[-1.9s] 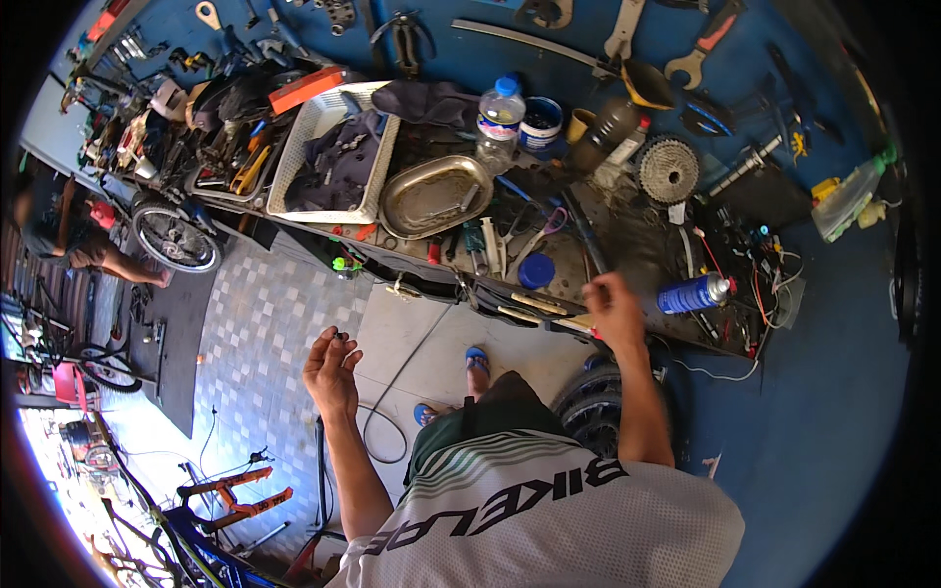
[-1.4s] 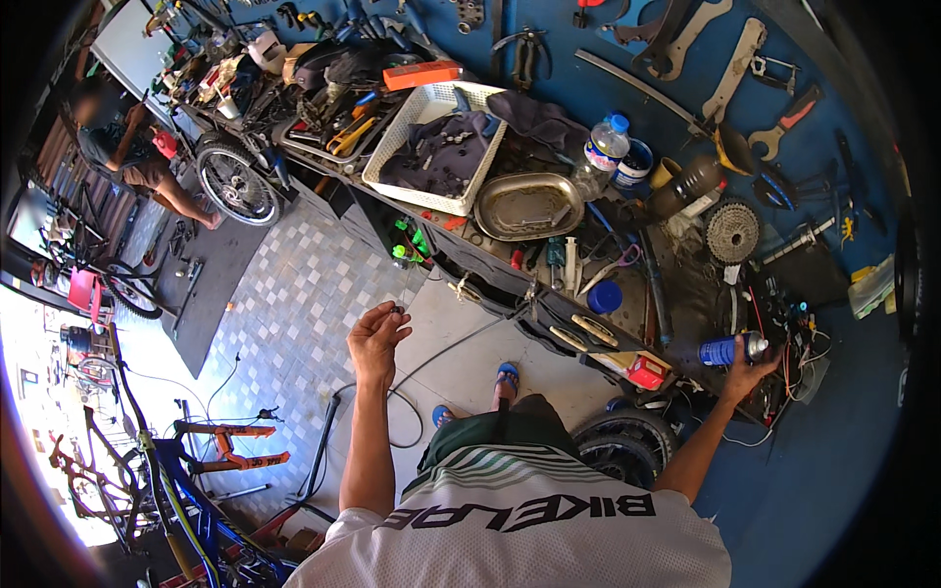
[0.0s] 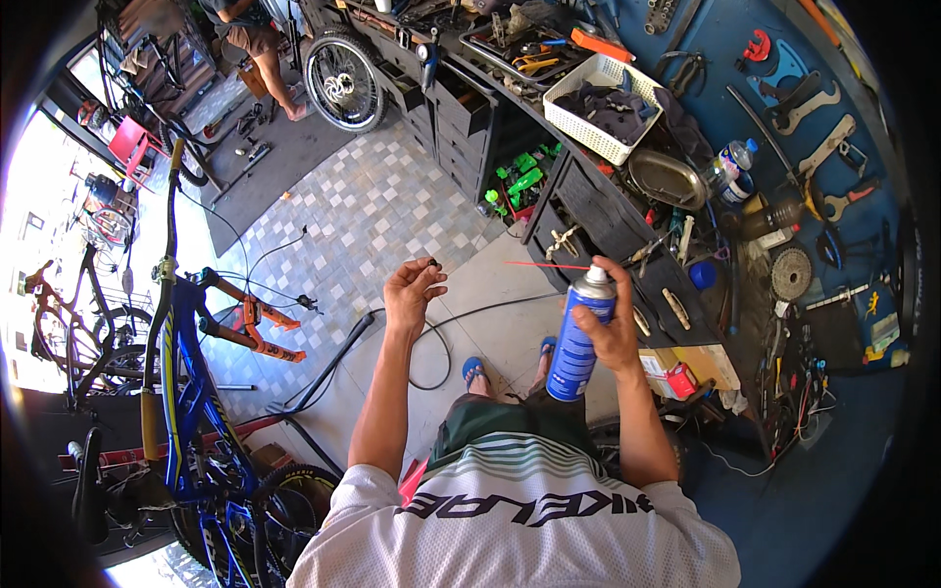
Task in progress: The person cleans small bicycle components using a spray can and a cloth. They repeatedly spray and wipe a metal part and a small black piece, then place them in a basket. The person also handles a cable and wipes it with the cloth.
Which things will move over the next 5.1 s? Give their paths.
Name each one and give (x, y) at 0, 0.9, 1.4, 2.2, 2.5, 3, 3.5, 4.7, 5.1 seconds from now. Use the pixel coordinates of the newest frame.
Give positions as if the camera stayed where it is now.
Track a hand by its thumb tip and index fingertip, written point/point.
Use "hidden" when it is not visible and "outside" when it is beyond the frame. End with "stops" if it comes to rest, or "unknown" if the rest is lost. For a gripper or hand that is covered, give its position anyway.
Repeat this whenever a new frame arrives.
blue spray can with red straw: (579, 335) (582, 307) (511, 322) (478, 313) (475, 311) (477, 311) (509, 320) (487, 310) (485, 310)
right hand: (577, 313)/(595, 260) (564, 291)/(583, 240) (494, 324)/(492, 272) (471, 323)/(462, 275) (469, 321)/(459, 273) (469, 318)/(461, 269) (493, 319)/(494, 270) (481, 320)/(475, 268) (479, 319)/(473, 266)

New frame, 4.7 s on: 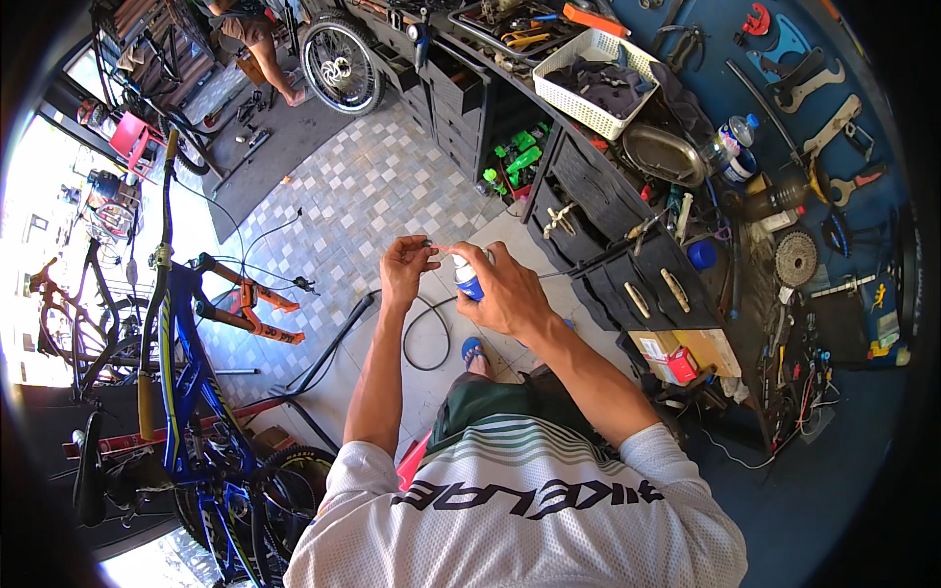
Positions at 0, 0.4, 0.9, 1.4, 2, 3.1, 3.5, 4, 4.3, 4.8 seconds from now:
blue spray can with red straw: (472, 287) (470, 288) (493, 296) (556, 310) (547, 314) (491, 302) (509, 298) (526, 304) (519, 307) (501, 302)
right hand: (465, 297)/(456, 243) (462, 296)/(455, 242) (475, 292)/(475, 240) (536, 299)/(550, 247) (527, 306)/(537, 251) (475, 302)/(471, 244) (492, 291)/(496, 237) (505, 296)/(511, 240) (497, 301)/(500, 241) (483, 300)/(481, 241)

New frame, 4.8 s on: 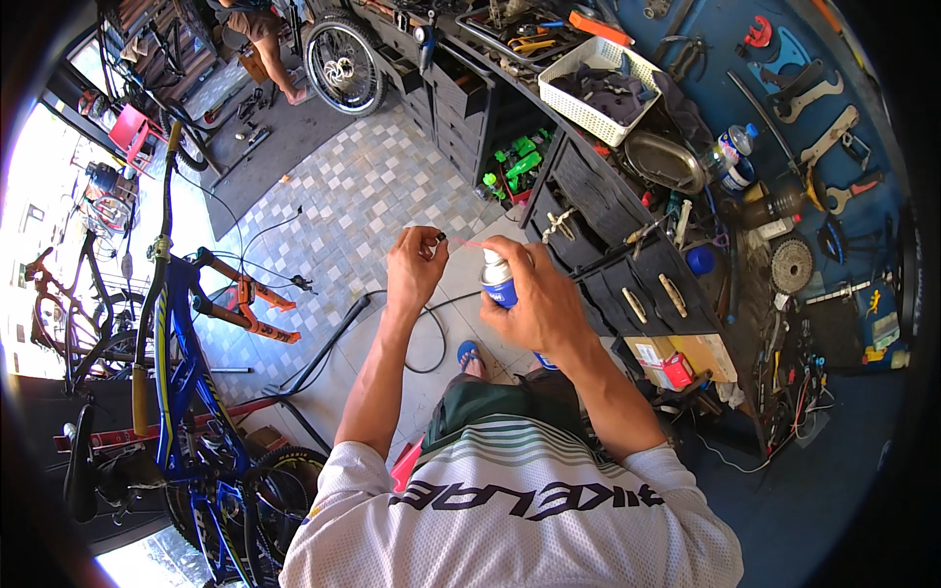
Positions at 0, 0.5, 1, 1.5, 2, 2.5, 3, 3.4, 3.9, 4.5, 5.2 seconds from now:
blue spray can with red straw: (509, 300) (509, 298) (479, 294) (510, 297) (758, 351) (761, 362) (770, 358) stops
small black ring-shaped part: (441, 237) (440, 238) (430, 244) (431, 246) (442, 242) (466, 238) (503, 216) (542, 223) (527, 239) (455, 257) (442, 276)
metal air blow gun with hose: (640, 235) (640, 235) (640, 235) (640, 235) (640, 235) (640, 235) (640, 235) (631, 242) (632, 239) (649, 200) (479, 278)
left hand: (441, 244)/(434, 234) (439, 242)/(436, 240) (423, 239)/(430, 248) (422, 244)/(429, 249) (442, 247)/(443, 245) (463, 234)/(467, 238) (505, 217)/(504, 217) (538, 227)/(542, 208) (525, 249)/(523, 229) (457, 262)/(456, 252) (444, 282)/(444, 275)
right hand: (489, 299)/(489, 240) (488, 291)/(491, 233) (474, 304)/(469, 249) (499, 295)/(509, 245) (771, 330)/(790, 347) (771, 351)/(789, 363) (722, 331)/(736, 326) (610, 245)/(627, 245) (614, 240)/(630, 240) (627, 215)/(632, 207) (486, 290)/(501, 287)

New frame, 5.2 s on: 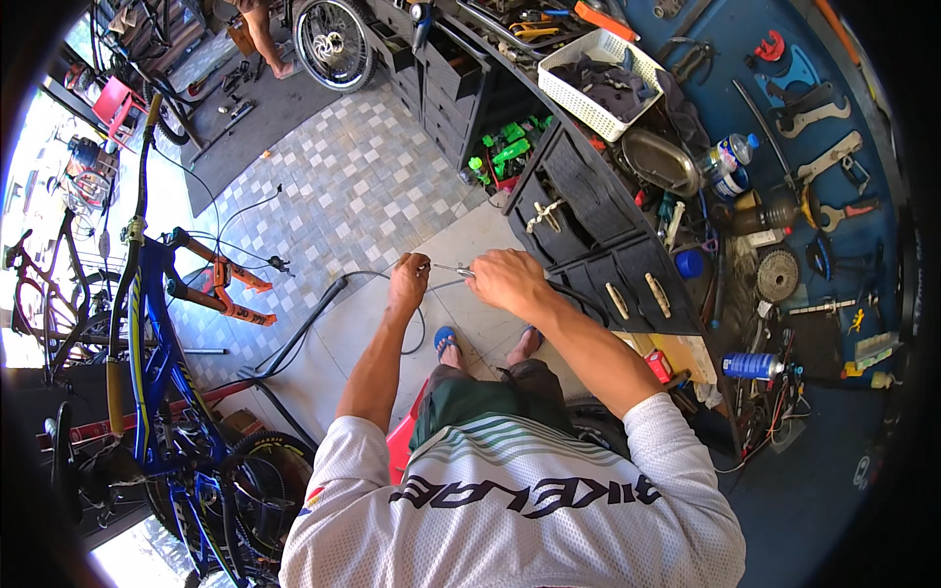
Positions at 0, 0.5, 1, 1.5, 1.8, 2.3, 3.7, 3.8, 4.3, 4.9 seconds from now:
small black ring-shaped part: (423, 263) (420, 264) (409, 253) (411, 253) (400, 255) (394, 253) (400, 241) (410, 255) (423, 310) (455, 316)
metal air blow gun with hose: (466, 270) (467, 272) (458, 272) (452, 273) (444, 277) (435, 276) (502, 257) (529, 258) (547, 300) (574, 302)
left hand: (426, 269)/(426, 262) (426, 268)/(426, 261) (404, 252)/(408, 253) (403, 250)/(405, 250) (392, 252)/(393, 253) (389, 253)/(384, 245) (403, 254)/(377, 232) (413, 271)/(370, 244) (433, 324)/(364, 297) (453, 317)/(412, 306)
right hand: (471, 282)/(486, 279) (470, 283)/(484, 280) (459, 290)/(470, 277) (452, 285)/(465, 281) (446, 292)/(461, 284) (438, 289)/(448, 283) (502, 272)/(511, 256) (532, 276)/(541, 261) (549, 313)/(561, 302) (506, 332)/(511, 307)

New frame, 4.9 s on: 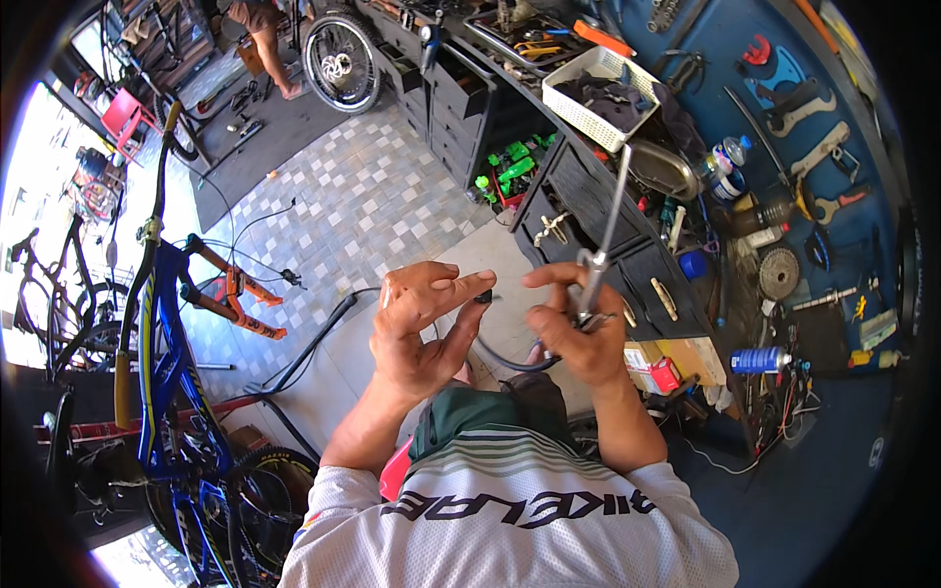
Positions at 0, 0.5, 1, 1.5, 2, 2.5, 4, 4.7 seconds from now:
small black ring-shaped part: (484, 295) (486, 312) (485, 317) (430, 254) (434, 250) (432, 244) (455, 253) (587, 109)
metal air blow gun with hose: (593, 276) (550, 324) (548, 329) (528, 278) (513, 273) (515, 258) (637, 248) (610, 278)
left hand: (479, 302)/(448, 280) (486, 324)/(461, 285) (485, 328)/(478, 303) (428, 266)/(420, 249) (427, 259)/(426, 246) (428, 255)/(425, 241) (461, 263)/(449, 241) (582, 109)/(584, 102)
right hand: (528, 316)/(532, 294) (490, 335)/(507, 301) (487, 336)/(504, 298) (540, 318)/(558, 285) (543, 301)/(564, 282) (539, 292)/(560, 280) (612, 298)/(624, 265) (584, 319)/(593, 289)

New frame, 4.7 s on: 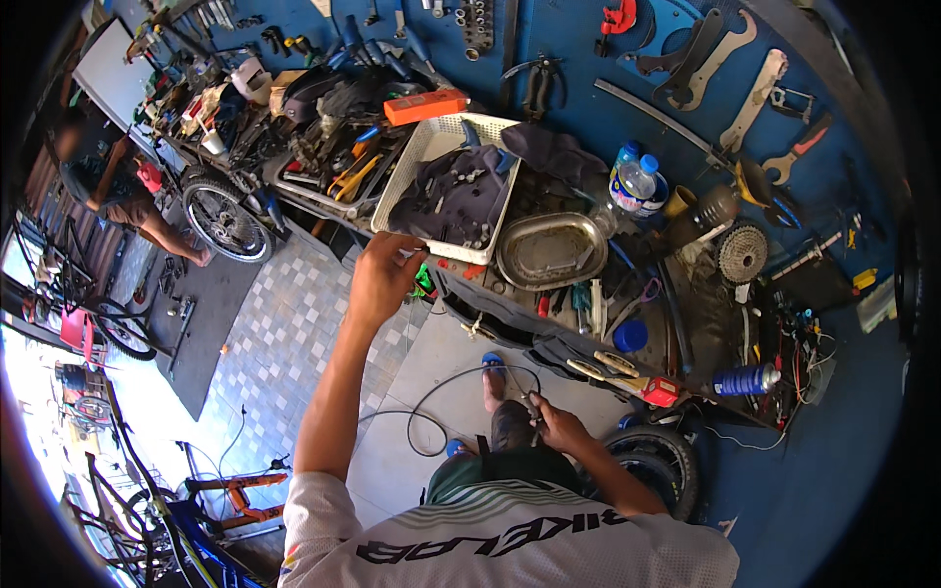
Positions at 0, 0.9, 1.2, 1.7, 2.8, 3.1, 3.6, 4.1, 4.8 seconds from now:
blue spray can with red straw: (745, 381) (745, 381) (745, 381) (745, 381) (745, 381) (745, 381) (748, 372) (771, 376) (465, 526)
small black ring-shaped part: (423, 251) (474, 188) hidden hidden hidden hidden hidden hidden hidden
metal air blow gun with hose: (534, 409) (544, 373) (541, 369) (545, 373) (561, 322) (555, 332) stops
small black ring-shaped part: hidden hidden hidden (457, 181) (340, 497) (344, 517) (383, 494) (391, 486) (361, 458)
left hand: (417, 257)/(417, 243) (469, 194)/(471, 189) (468, 203)/(474, 194) (451, 188)/(453, 178) (352, 504)/(330, 495) (355, 519)/(335, 517) (393, 504)/(375, 492) (397, 492)/(383, 486) (367, 463)/(357, 454)
right hand: (537, 424)/(535, 391) (545, 394)/(542, 361) (544, 388)/(542, 356) (549, 390)/(544, 365) (552, 334)/(561, 330) (685, 365)/(716, 368) (744, 352)/(780, 361) (778, 351)/(820, 349) (466, 529)/(441, 508)

